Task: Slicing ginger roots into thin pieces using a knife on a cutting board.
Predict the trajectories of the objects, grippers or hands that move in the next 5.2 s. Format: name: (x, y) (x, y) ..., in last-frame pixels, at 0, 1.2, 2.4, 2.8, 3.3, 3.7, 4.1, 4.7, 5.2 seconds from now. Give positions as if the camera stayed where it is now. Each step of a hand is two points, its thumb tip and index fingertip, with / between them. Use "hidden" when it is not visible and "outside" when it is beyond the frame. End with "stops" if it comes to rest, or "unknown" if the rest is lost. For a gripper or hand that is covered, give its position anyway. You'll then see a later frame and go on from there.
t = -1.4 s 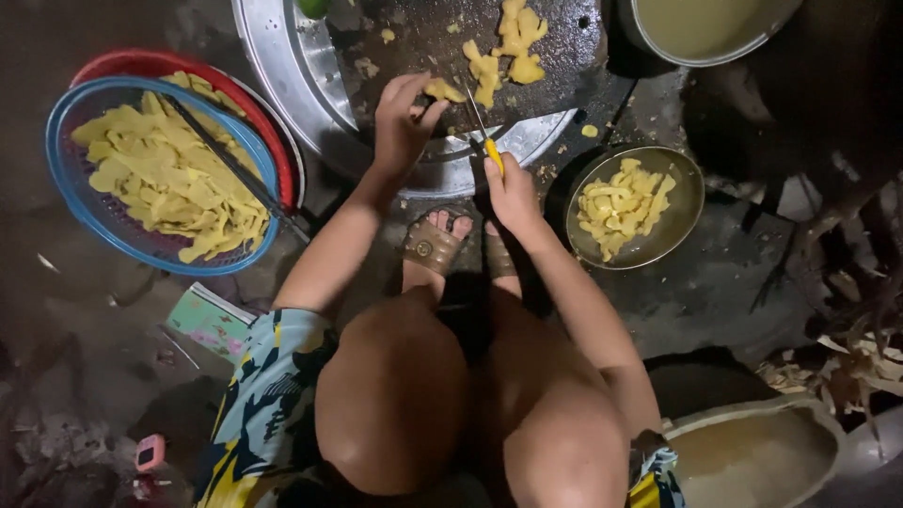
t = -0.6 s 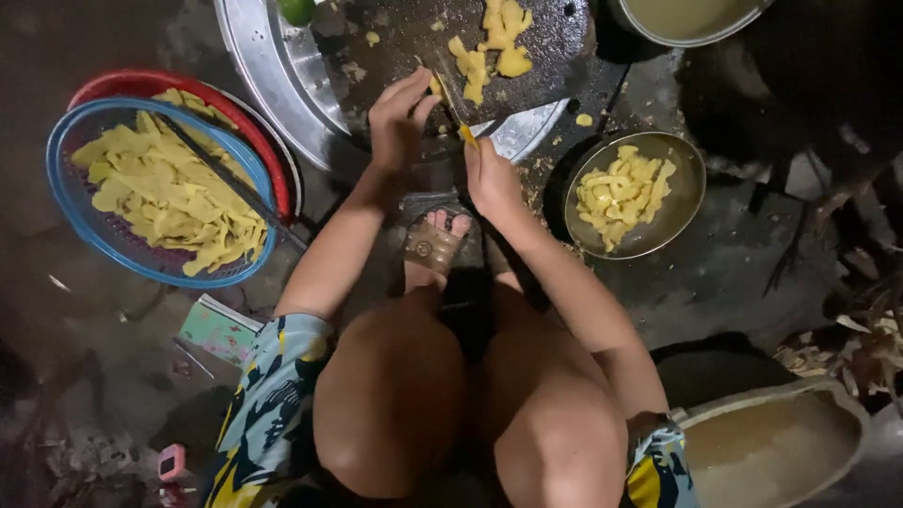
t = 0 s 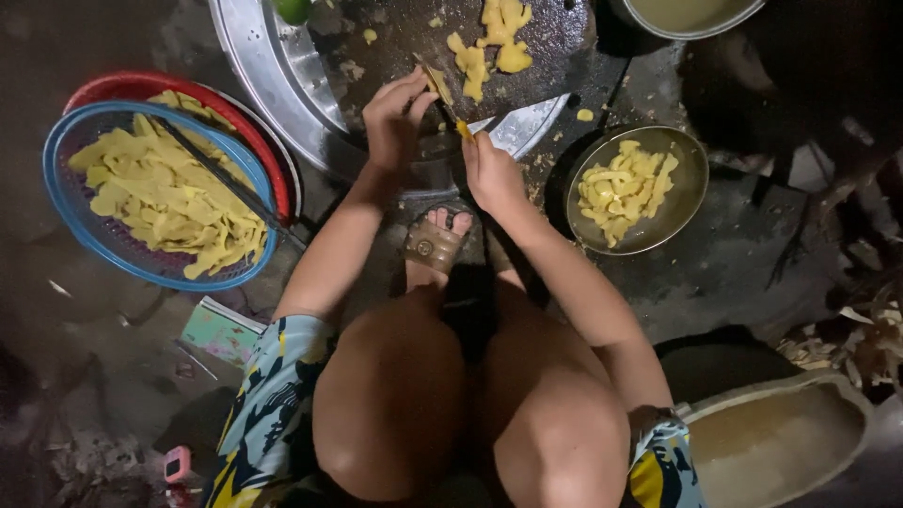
left hand: (435, 95)/(428, 78) (432, 95)/(425, 70) (420, 97)/(425, 89) (418, 98)/(413, 96) (419, 97)/(418, 85) (419, 96)/(418, 87) (422, 95)/(416, 86) (415, 96)/(413, 87) (421, 101)/(423, 84)
right hand: (465, 146)/(475, 154) (472, 141)/(477, 156) (453, 150)/(461, 157) (452, 152)/(460, 157) (452, 150)/(458, 155) (450, 143)/(455, 156) stops

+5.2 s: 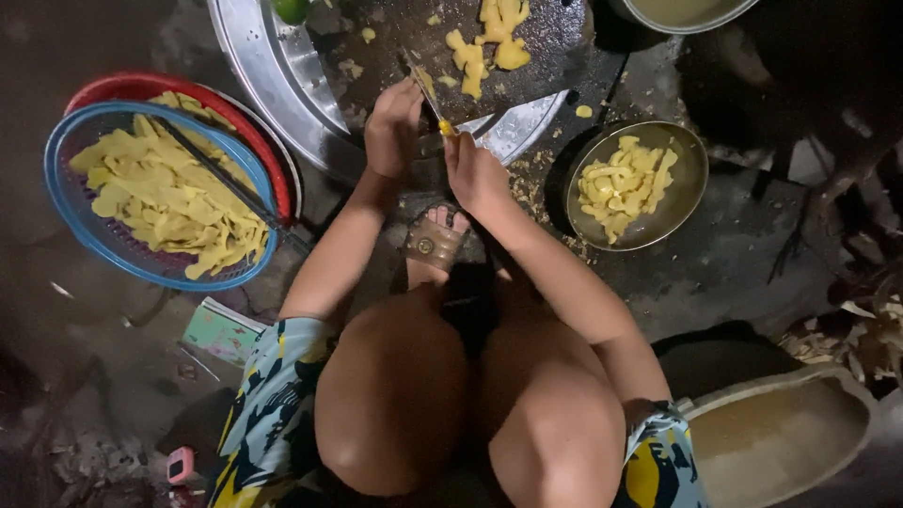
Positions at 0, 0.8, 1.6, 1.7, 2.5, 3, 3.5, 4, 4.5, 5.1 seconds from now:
yellow-handled knife: (435, 109) (442, 117) (438, 115) (439, 113) (443, 116) (443, 116) (444, 109) (476, 96) (456, 110) (437, 110)
left hand: (419, 99)/(420, 82) (418, 96)/(416, 91) (417, 97)/(421, 91) (419, 96)/(422, 90) (417, 97)/(418, 88) (417, 99)/(419, 92) (423, 94)/(419, 89) (411, 84)/(401, 78) (423, 90)/(422, 85) (423, 90)/(421, 86)
right hand: (446, 140)/(456, 150) (451, 153)/(458, 164) (450, 144)/(458, 161) (450, 138)/(457, 156) (453, 142)/(454, 164) (452, 139)/(457, 165) (452, 136)/(458, 147) (483, 123)/(492, 138) (463, 134)/(463, 136) (444, 128)/(446, 153)

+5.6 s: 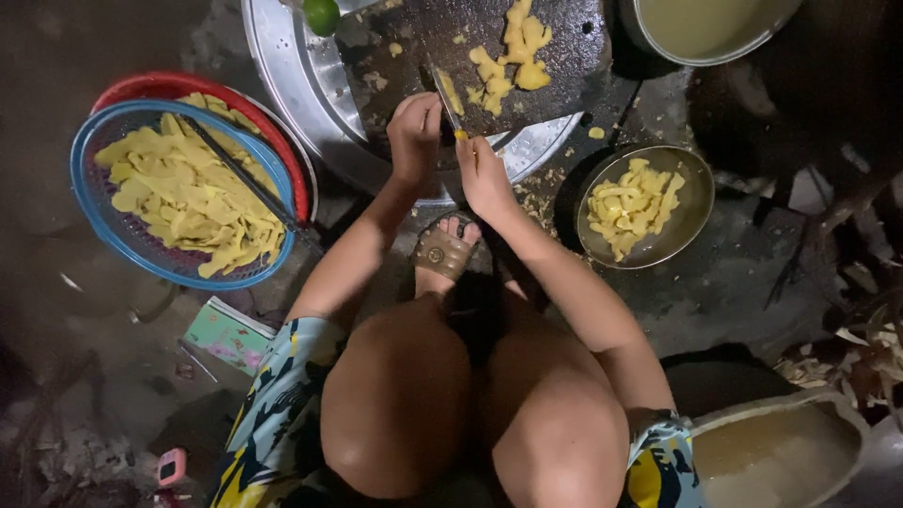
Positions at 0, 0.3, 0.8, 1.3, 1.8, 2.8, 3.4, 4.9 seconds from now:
yellow-handled knife: (451, 117) (452, 115) (457, 120) (470, 125) (458, 121) (458, 119) (464, 123) (455, 101)
left hand: (440, 100)/(443, 94) (435, 105)/(442, 113) (438, 104)/(444, 96) (437, 102)/(441, 96) (439, 103)/(443, 96) (437, 102)/(444, 101) (441, 102)/(443, 94) (440, 101)/(446, 105)
right hand: (461, 138)/(460, 160) (460, 138)/(464, 163) (464, 136)/(471, 169) (479, 144)/(478, 171) (463, 140)/(459, 159) (462, 138)/(465, 165) (466, 139)/(469, 173) (465, 117)/(466, 152)

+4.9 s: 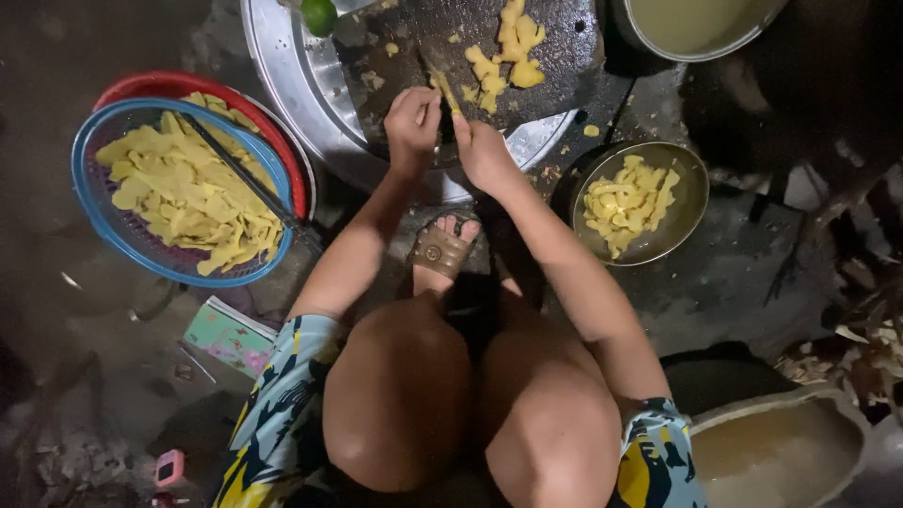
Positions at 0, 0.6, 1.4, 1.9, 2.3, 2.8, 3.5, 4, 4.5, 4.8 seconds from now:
yellow-handled knife: (449, 99) (461, 124) (456, 115) (460, 129) (461, 129) (461, 126) (463, 117) (475, 116) (449, 112) (455, 109)
right hand: (458, 114)/(460, 150) (471, 138)/(480, 177) (459, 127)/(460, 158) (467, 146)/(467, 170) (466, 147)/(470, 172) (466, 145)/(472, 166) (468, 131)/(471, 154) (482, 135)/(477, 161) (457, 130)/(458, 154) (462, 130)/(463, 153)

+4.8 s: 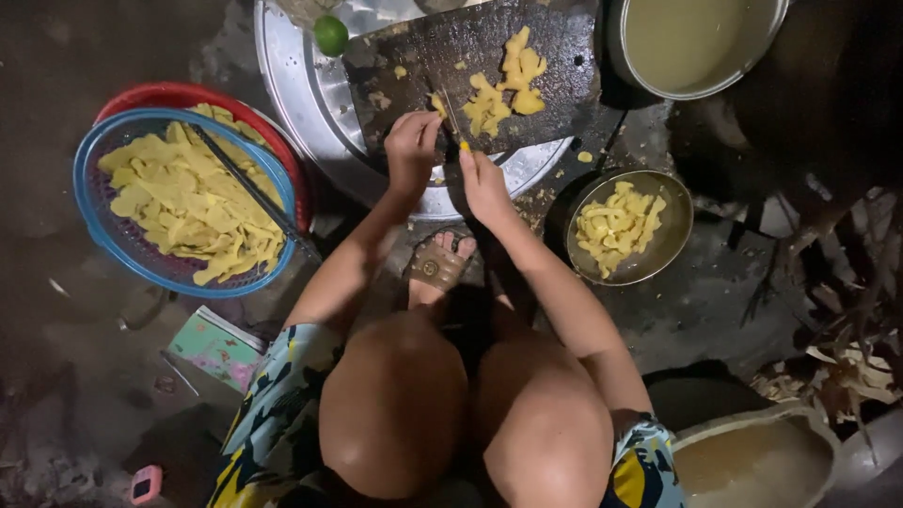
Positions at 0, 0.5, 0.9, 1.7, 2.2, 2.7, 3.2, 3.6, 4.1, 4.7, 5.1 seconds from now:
yellow-handled knife: (459, 131) (468, 129) (479, 133) (465, 144) (454, 143) (455, 140) (451, 141) (452, 140) (455, 144) (455, 141) (457, 136)
left hand: (439, 119)/(438, 115) (433, 113)/(437, 91) (429, 104)/(420, 102) (445, 130)/(444, 114) (444, 129)/(442, 118) (435, 123)/(435, 115) stops
right hand: (464, 151)/(464, 173) (475, 150)/(476, 181) (484, 154)/(483, 183) (468, 165)/(466, 185) (457, 168)/(461, 189) (463, 162)/(462, 189) (459, 163)/(459, 189) (460, 162)/(458, 187) (467, 164)/(461, 186) (470, 158)/(468, 188) (469, 152)/(467, 183)

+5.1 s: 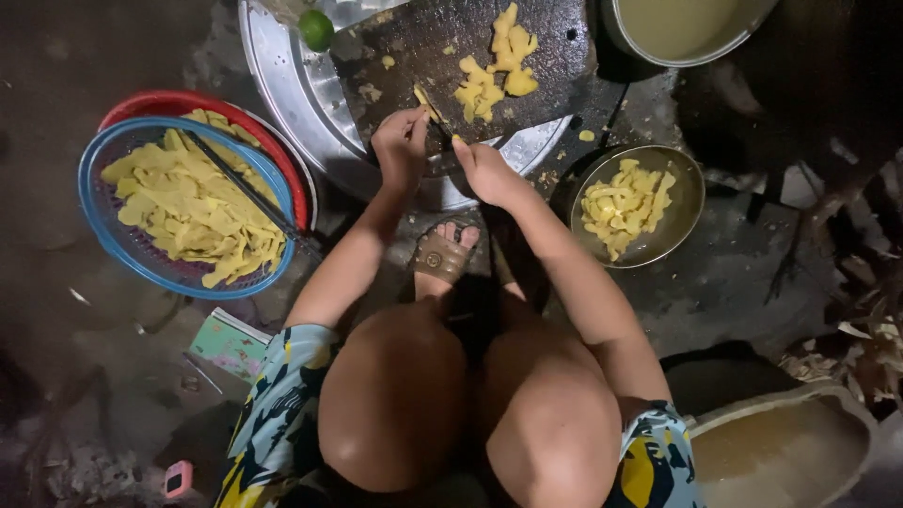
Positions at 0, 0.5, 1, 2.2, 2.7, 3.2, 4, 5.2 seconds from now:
right hand: (458, 141)/(461, 173) (456, 154)/(455, 185) (456, 155)/(459, 181) (459, 155)/(454, 171) (452, 158)/(456, 181) (452, 160)/(457, 185) (441, 152)/(449, 178) (445, 143)/(454, 168)

